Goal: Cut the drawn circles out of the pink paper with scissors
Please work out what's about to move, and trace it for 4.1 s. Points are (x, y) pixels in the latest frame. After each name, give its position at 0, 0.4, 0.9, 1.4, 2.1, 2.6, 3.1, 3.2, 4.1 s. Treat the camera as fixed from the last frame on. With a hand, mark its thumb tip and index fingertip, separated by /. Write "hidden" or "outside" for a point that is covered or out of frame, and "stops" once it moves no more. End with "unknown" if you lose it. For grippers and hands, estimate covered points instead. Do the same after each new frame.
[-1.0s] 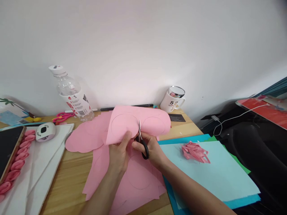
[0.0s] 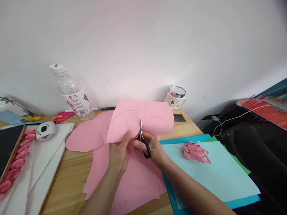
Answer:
left hand: (132, 131)/(129, 127) (131, 131)/(128, 127) (131, 131)/(130, 132) (132, 133)/(130, 133) stops
right hand: (133, 143)/(135, 142) (132, 143)/(137, 145) (131, 143)/(137, 146) (130, 148)/(133, 145) stops

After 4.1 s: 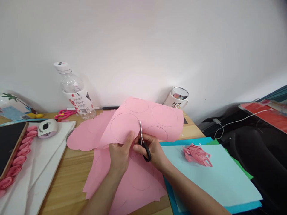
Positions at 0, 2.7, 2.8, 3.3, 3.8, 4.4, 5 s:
black-handled scissors: (143, 141) (138, 146) (138, 146) (138, 147) stops
right hand: (132, 147)/(138, 147) (126, 158)/(133, 152) (126, 157)/(133, 152) (126, 157)/(133, 155) (125, 160)/(134, 154) (127, 161)/(136, 154) (127, 161)/(133, 153)

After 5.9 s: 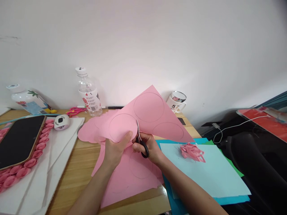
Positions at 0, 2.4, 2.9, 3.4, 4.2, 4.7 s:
pink paper sheet with drawn circles: (143, 119) (138, 116) (141, 116) (143, 114) (143, 114) (149, 113)
right hand: (131, 146)/(136, 147) (130, 141)/(134, 145) (131, 142)/(135, 146) (134, 138)/(137, 143) (132, 140)/(136, 143) (134, 141)/(136, 145)

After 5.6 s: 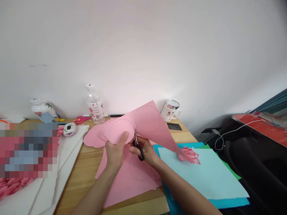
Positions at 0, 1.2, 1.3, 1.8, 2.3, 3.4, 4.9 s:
pink paper sheet with drawn circles: (143, 124) (141, 128) (141, 128) stops

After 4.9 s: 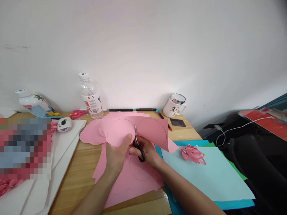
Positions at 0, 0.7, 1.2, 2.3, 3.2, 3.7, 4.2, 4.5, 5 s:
left hand: (130, 134)/(126, 132) (130, 134)/(127, 135) (129, 133)/(126, 134) (130, 135)/(127, 135) (130, 134)/(127, 137) (129, 134)/(127, 138) (128, 134)/(127, 137) (127, 134)/(128, 139) (132, 137)/(130, 137)

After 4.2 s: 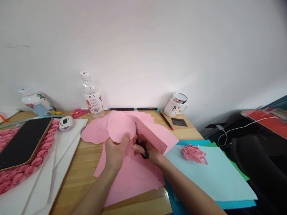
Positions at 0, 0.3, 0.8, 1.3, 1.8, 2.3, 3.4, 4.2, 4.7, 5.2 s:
pink paper sheet with drawn circles: (143, 128) (143, 128) (144, 131) (145, 131) (145, 131) (145, 131) (145, 133) stops
left hand: (129, 133)/(127, 137) (128, 133)/(129, 138) (133, 136)/(131, 136) (134, 135)/(132, 137) (133, 135)/(130, 137) (133, 135)/(132, 142) (128, 132)/(129, 139) (133, 135)/(128, 131) (134, 135)/(133, 141) (132, 134)/(131, 139)

